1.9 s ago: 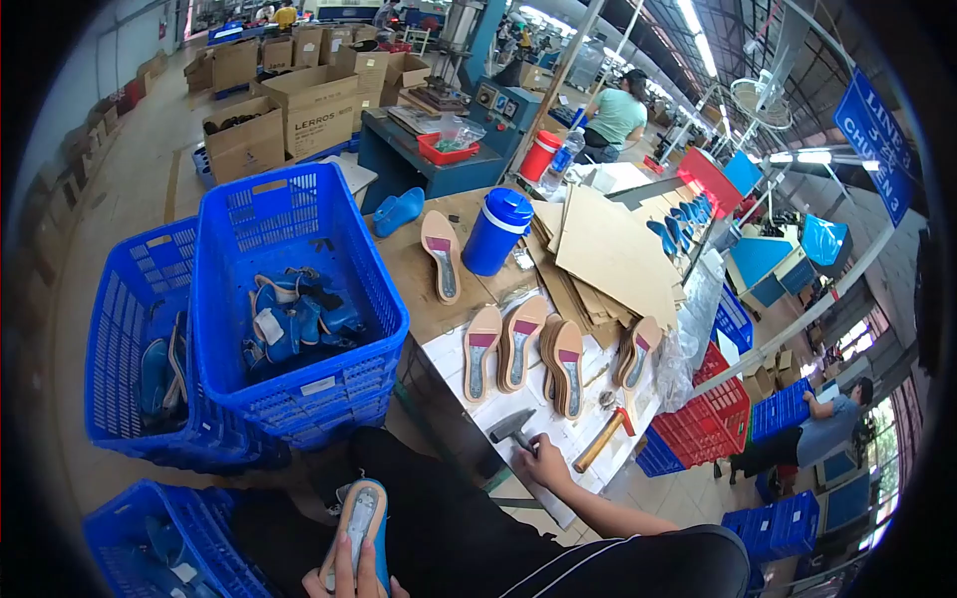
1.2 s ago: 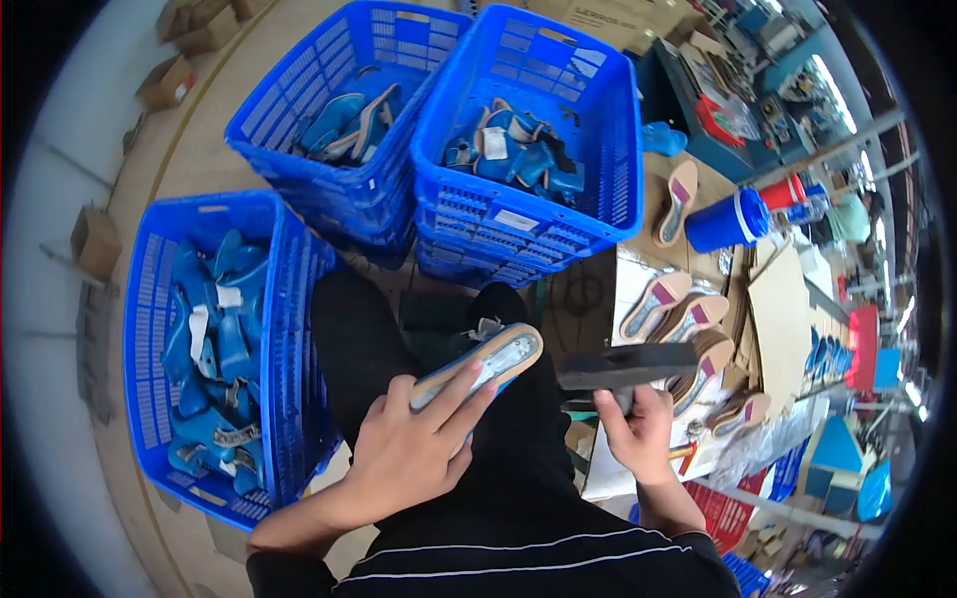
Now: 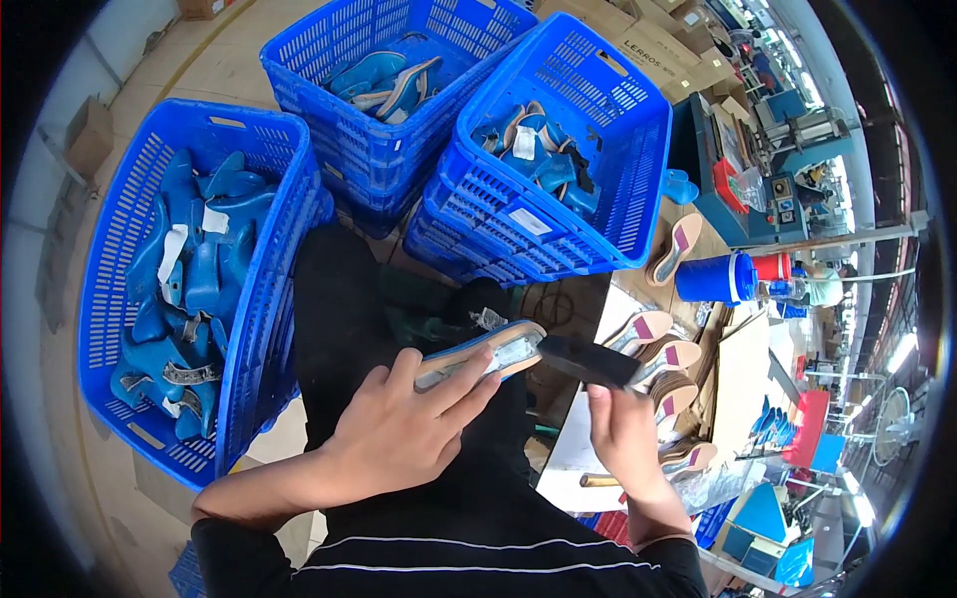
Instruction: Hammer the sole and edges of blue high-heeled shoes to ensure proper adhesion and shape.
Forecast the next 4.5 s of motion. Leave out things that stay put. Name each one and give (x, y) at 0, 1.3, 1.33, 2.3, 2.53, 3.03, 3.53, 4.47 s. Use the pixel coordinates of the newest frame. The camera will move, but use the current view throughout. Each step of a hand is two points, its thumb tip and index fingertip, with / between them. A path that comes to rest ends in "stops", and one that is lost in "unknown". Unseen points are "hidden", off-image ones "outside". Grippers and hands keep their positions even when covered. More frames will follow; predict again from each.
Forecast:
black hammer: (595, 369) (809, 470) (802, 477) (592, 424) stops
blue shoe last with sole: (467, 360) (470, 359) (471, 359) (454, 342) (454, 338) (430, 395) (358, 324) hidden
left hand: (447, 428)/(487, 381) (446, 424)/(486, 378) (446, 424)/(486, 378) (378, 345)/(390, 292) (377, 336)/(389, 284) (393, 400)/(373, 353) (316, 251)/(330, 222) (310, 268)/(268, 250)
right hand: (592, 392)/(591, 384) (814, 488)/(780, 430) (809, 501)/(776, 447) (591, 432)/(598, 433) (574, 398)/(591, 379) (512, 415)/(510, 354) (412, 434)/(419, 311) (362, 115)/(351, 106)

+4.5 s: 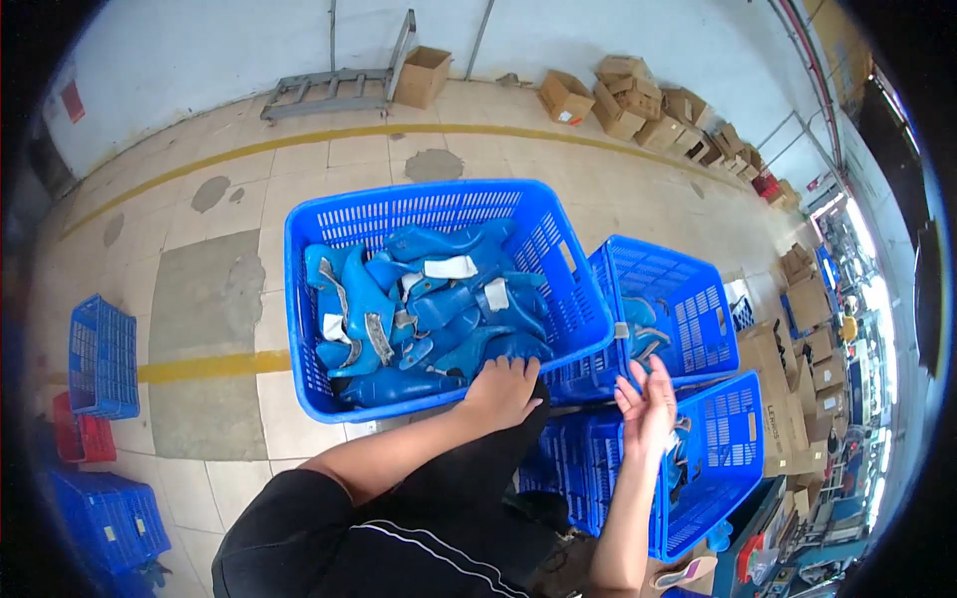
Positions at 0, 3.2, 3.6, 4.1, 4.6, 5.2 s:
blue shoe last: hidden (608, 462) (639, 520) (606, 516) (594, 516) (583, 505)
left hand: (538, 400)/(529, 362) (581, 453)/(595, 456) (617, 561)/(651, 455) (597, 553)/(633, 456) (595, 517)/(619, 474) (582, 437)/(609, 440)

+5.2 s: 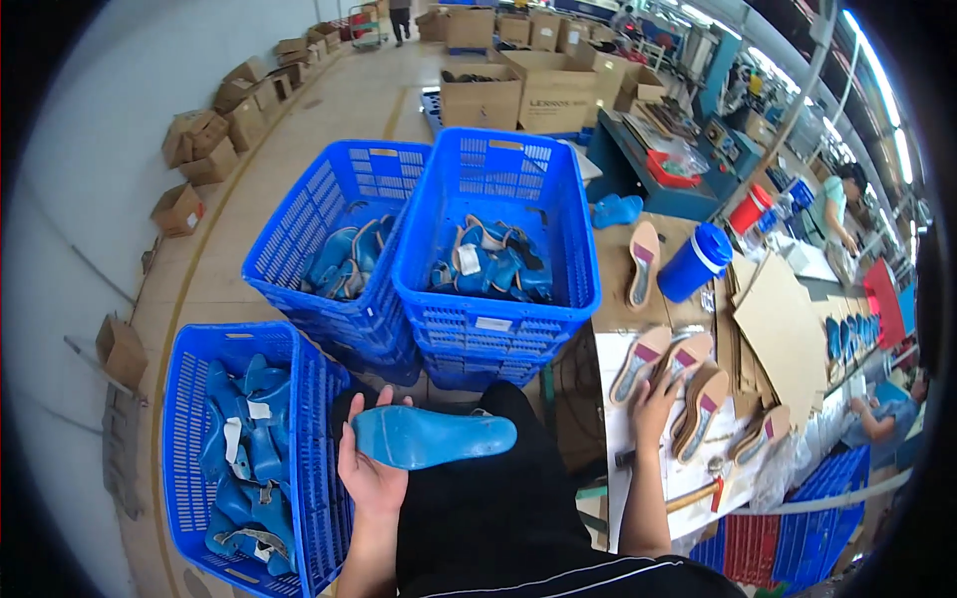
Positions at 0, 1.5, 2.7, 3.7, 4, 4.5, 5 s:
tan-edged gray sole: (677, 368) (411, 451) (441, 450) stops
left hand: (343, 426)/(361, 394) (383, 444)/(358, 409) (407, 491)/(423, 444) (409, 488)/(425, 444) (407, 493)/(422, 446) stops
right hand: (646, 384)/(672, 369) (448, 436)/(441, 414) (502, 462)/(491, 413) (522, 417)/(495, 403) (514, 422)/(493, 403) (526, 427)/(496, 401) (513, 459)/(491, 415)

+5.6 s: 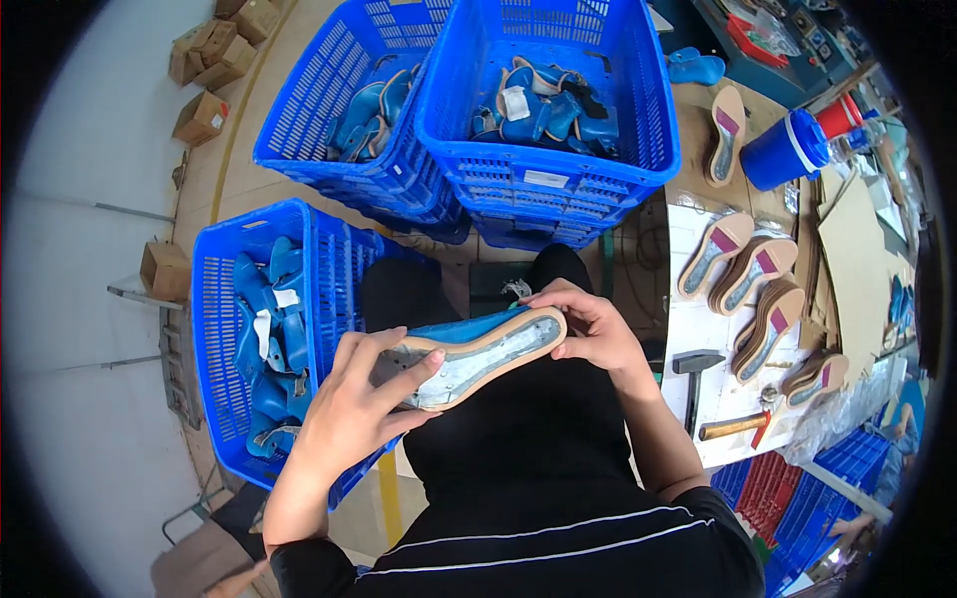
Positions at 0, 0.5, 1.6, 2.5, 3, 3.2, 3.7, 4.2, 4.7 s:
black hammer: (694, 378) (694, 378) (694, 378) (694, 378) (694, 378) (694, 378) (694, 378) (697, 376) (672, 398)
blue shoe last: (464, 332) (467, 334) (466, 333) (466, 332) (473, 330) (475, 332) (483, 356) stops
tan-edged gray sole: (471, 360) (475, 360) (474, 359) (474, 361) (482, 357) (484, 358) (503, 372) (508, 370) (500, 367)
left hand: (428, 415)/(445, 365) (426, 413)/(442, 364) (425, 415)/(442, 364) (433, 414)/(441, 363) (461, 392)/(453, 349) (458, 390)/(483, 355) (473, 411)/(504, 372) (474, 413)/(503, 368) (482, 405)/(503, 365)
right hand: (550, 360)/(531, 302) (568, 315)/(531, 285) (562, 310)/(529, 281) (565, 349)/(537, 299) (561, 351)/(537, 298) (565, 350)/(540, 299) (665, 324)/(668, 329) (687, 383)/(707, 381) (670, 373)/(663, 378)

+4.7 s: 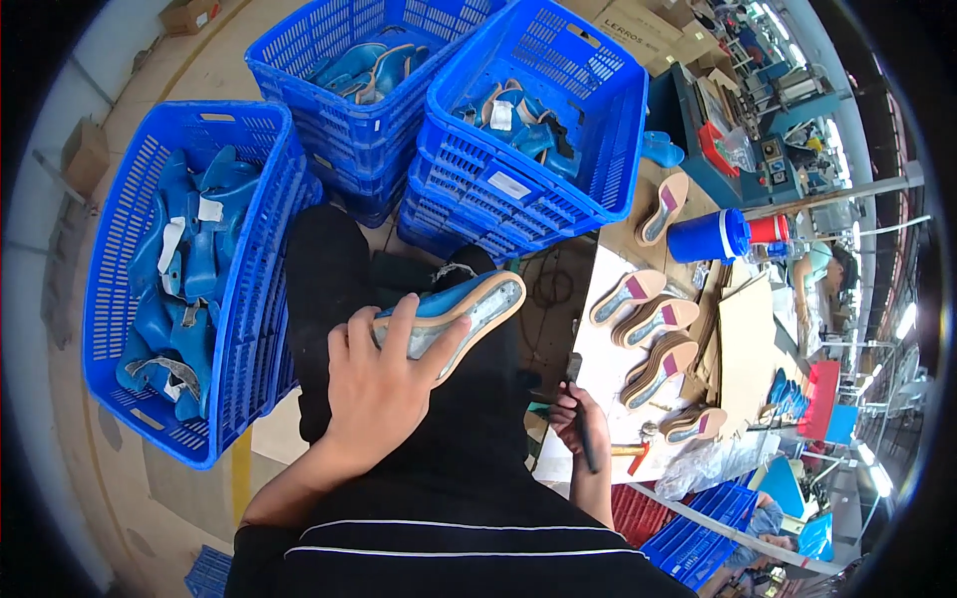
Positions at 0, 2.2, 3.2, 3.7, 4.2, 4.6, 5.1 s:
black hammer: (577, 404) (655, 333) (601, 377) (560, 403) stops
blue shoe last: (441, 306) (442, 303) (438, 288) (427, 280) (427, 316) (394, 307) (539, 86)
tan-edged gray sole: (453, 326) (455, 324) (440, 315) (416, 305) (359, 245) (331, 224) (431, 138)
left hand: (417, 364)/(464, 321) (422, 357)/(458, 315) (399, 340)/(409, 265) (330, 305)/(337, 243) (337, 283)/(329, 201) (358, 236)/(381, 212) (230, 285)/(209, 269)
right hand: (574, 384)/(566, 388) (630, 351)/(629, 346) (586, 375)/(587, 387) (541, 332)/(568, 289) (539, 295)/(494, 308) (477, 398)/(453, 283) (545, 107)/(556, 82)

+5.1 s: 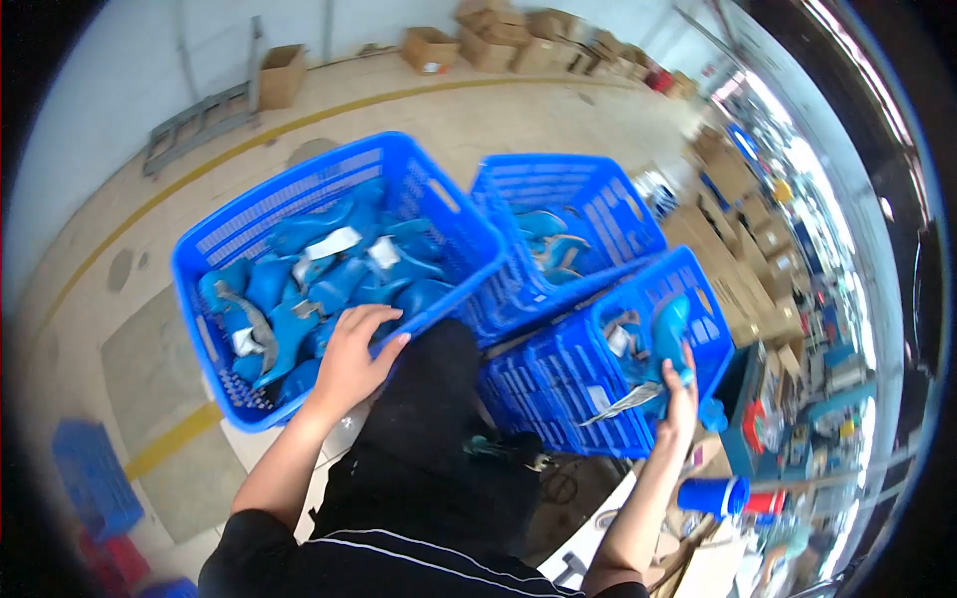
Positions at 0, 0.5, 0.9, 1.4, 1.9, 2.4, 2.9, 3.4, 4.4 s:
blue shoe last: (668, 347) (624, 333) (618, 331) (614, 329) (607, 331) stops
tan-edged gray sole: (582, 345) (615, 329) (609, 327) stops
blue shoe last: hidden hidden (280, 269) (304, 232) (473, 335) (541, 417) (563, 456) (505, 461) (534, 425)
tan-edged gray sole: (645, 571) (645, 571) (645, 571) (645, 571) (645, 571) (645, 571) (645, 571) (645, 571) (663, 544)
left hand: (405, 341)/(397, 315) (300, 280)/(277, 240) (292, 272)/(270, 246) (274, 187)/(270, 190) (436, 268)/(445, 275) (532, 398)/(521, 374) (538, 491)/(552, 452) (465, 467)/(492, 446) (483, 378)/(506, 365)
right hand: (664, 364)/(677, 346) (627, 338)/(628, 343) (623, 344)/(626, 350) (620, 345)/(622, 351) (623, 344)/(624, 351) (623, 343)/(621, 352) (623, 342)/(621, 349) (621, 457)/(635, 452) (647, 579)/(650, 575)

